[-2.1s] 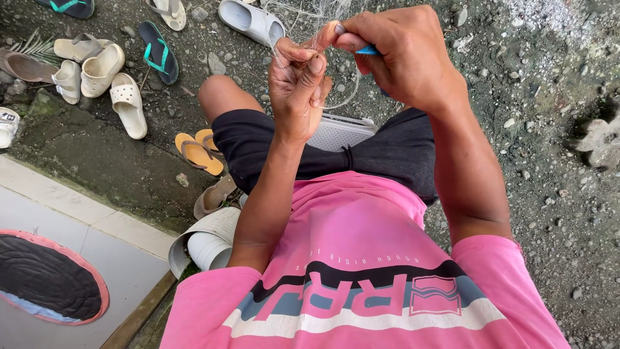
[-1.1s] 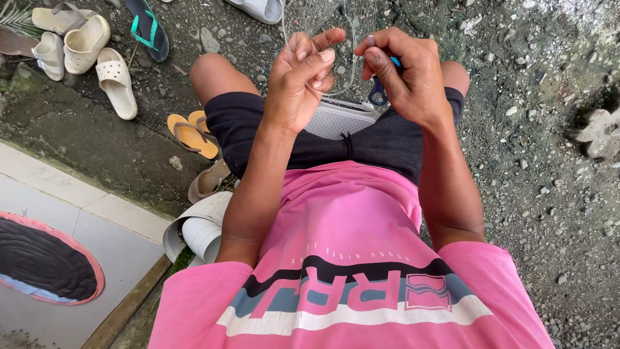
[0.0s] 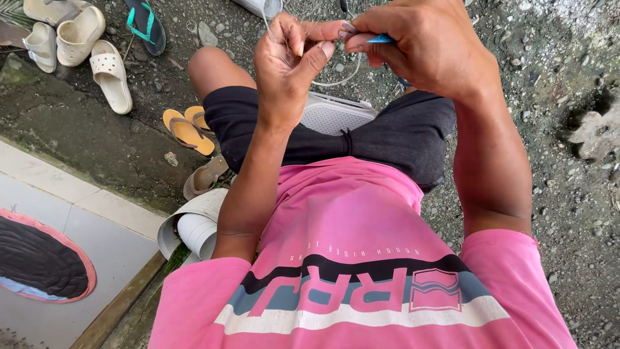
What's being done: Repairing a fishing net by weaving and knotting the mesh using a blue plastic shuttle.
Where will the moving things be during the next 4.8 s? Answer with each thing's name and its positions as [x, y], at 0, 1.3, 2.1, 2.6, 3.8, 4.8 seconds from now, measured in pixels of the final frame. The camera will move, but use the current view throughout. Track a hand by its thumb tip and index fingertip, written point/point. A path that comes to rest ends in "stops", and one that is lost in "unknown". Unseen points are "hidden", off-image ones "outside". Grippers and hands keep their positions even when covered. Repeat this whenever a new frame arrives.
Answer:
blue plastic netting shuttle: [384, 40] [381, 40] [400, 45] [407, 54] [401, 47] hidden
clear nylon fishing net: [315, 29] [311, 32] [311, 39] [333, 31] [317, 30] [302, 37]
left hand: [329, 44]/[301, 50] [334, 46]/[312, 53] [279, 35]/[277, 32] [339, 54]/[331, 32] [335, 57]/[298, 56] [313, 50]/[291, 42]
right hand: [347, 43]/[369, 50] [339, 46]/[360, 59] [365, 35]/[370, 51] [369, 46]/[378, 59] [352, 73]/[363, 59] unknown

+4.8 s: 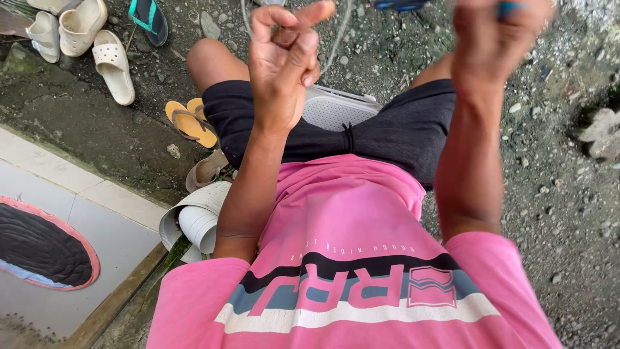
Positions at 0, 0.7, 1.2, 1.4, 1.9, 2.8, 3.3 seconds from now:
blue plastic netting shuttle: hidden hidden [342, 63] [380, 45] [395, 62] [411, 75] [421, 74]
clear nylon fishing net: [300, 24] outside outside outside outside [385, 7] outside
left hand: [313, 38]/[289, 29] [240, 21]/outside [256, 29]/outside [260, 40]/[258, 26] [199, 43]/[157, 10] [117, 42]/[67, 21] [223, 69]/[174, 75]

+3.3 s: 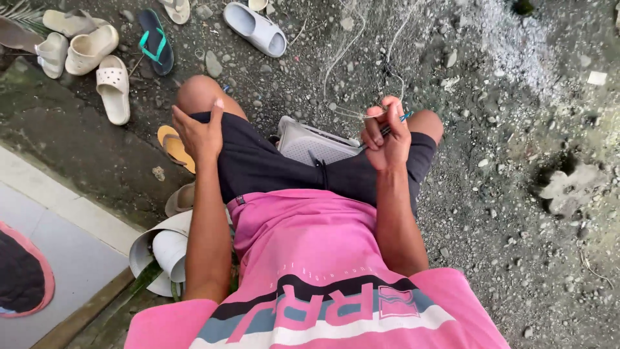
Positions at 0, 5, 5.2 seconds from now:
blue plastic netting shuttle: [392, 126] [403, 159] [418, 163]
clear nylon fishing net: [368, 53] [380, 93] [394, 85]
left hand: [220, 104]/[173, 105] [300, 131]/[323, 146] [345, 73]/[383, 51]
right hand: [394, 106]/[387, 102] [400, 148]/[394, 144] [412, 155]/[407, 152]

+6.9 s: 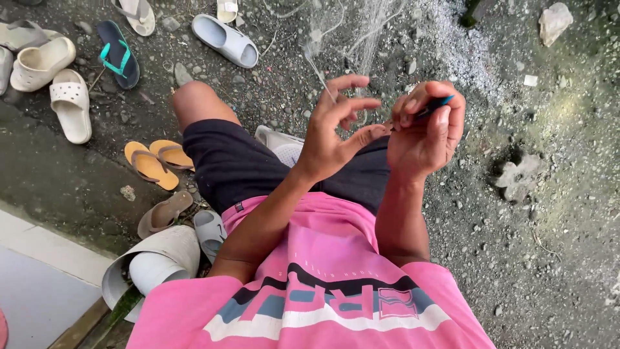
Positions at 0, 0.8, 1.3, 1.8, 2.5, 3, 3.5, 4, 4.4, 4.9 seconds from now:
blue plastic netting shuttle: [432, 105] [502, 120] [494, 134] [332, 132] [347, 104] [339, 130] [356, 93] [382, 50] [390, 64] [381, 62]
clear nylon fishing net: [354, 44] [281, 56] [284, 57] [315, 53] [301, 39] [316, 18] outside outside outside outside
left hand: [386, 130]/[380, 104] [290, 103]/[295, 103] [297, 103]/[300, 101] [301, 113]/[306, 112] [252, 94]/[233, 87] [269, 55]/[257, 13] [196, 41]/outside [209, 50]/outside [235, 58]/outside [228, 46]/outside
right hand: [446, 108]/[431, 84] [512, 127]/[515, 103] [482, 130]/[491, 115] [312, 114]/[312, 109] [328, 98]/[328, 98] [323, 124]/[322, 123] [321, 87]/[321, 90] [358, 49]/[358, 48] [366, 67]/[365, 66] [357, 63]/[357, 64]

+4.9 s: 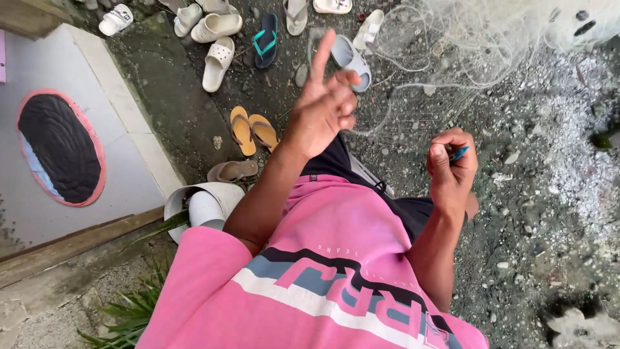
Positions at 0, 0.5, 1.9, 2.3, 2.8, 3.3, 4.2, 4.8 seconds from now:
blue plastic netting shuttle: [457, 154] [430, 148] [458, 177] [481, 200] [481, 194] [474, 189] [455, 168] [454, 143]
clear nylon fishing net: [431, 68] [435, 60] [436, 120] [447, 138] [438, 139] [444, 144] [409, 119] [408, 117]
left hand: [346, 96]/[328, 35] [342, 68]/[293, 29] [375, 127]/[379, 136] [413, 140]/[424, 145] [403, 124]/[412, 128] [425, 142]/[416, 136] [410, 144]/[417, 143] [417, 137]/[419, 140]
right hand: [437, 146]/[437, 146] [410, 141]/[412, 143] [438, 166]/[438, 164] [462, 185]/[463, 185] [460, 180]/[462, 181] [453, 176]/[455, 175] [434, 149]/[434, 149] [453, 147]/[443, 125]

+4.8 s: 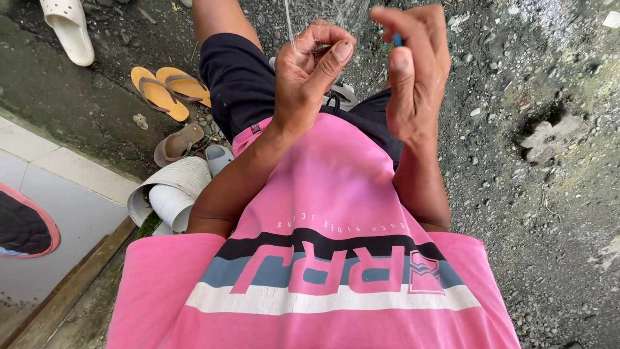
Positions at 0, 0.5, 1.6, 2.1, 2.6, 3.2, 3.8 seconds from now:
blue plastic netting shuttle: [398, 41] [374, 50] [369, 79] [396, 110] [354, 204] [478, 10] [498, 60]
clear nylon fishing net: [325, 19] [327, 19] [334, 13] [321, 9] [322, 16] [301, 14] outside
left hand: [347, 46]/[352, 47] [353, 64]/[355, 59] [355, 55]/[362, 52] [335, 48]/[342, 50] [328, 51]/[334, 55] [311, 49]/[314, 44] [306, 65]/[298, 51]
right hand: [399, 52]/[375, 15] [369, 59]/[368, 26] [371, 79]/[381, 56] [373, 118]/[383, 97] [345, 190]/[305, 165] outside/[458, 23] [478, 82]/[446, 20]

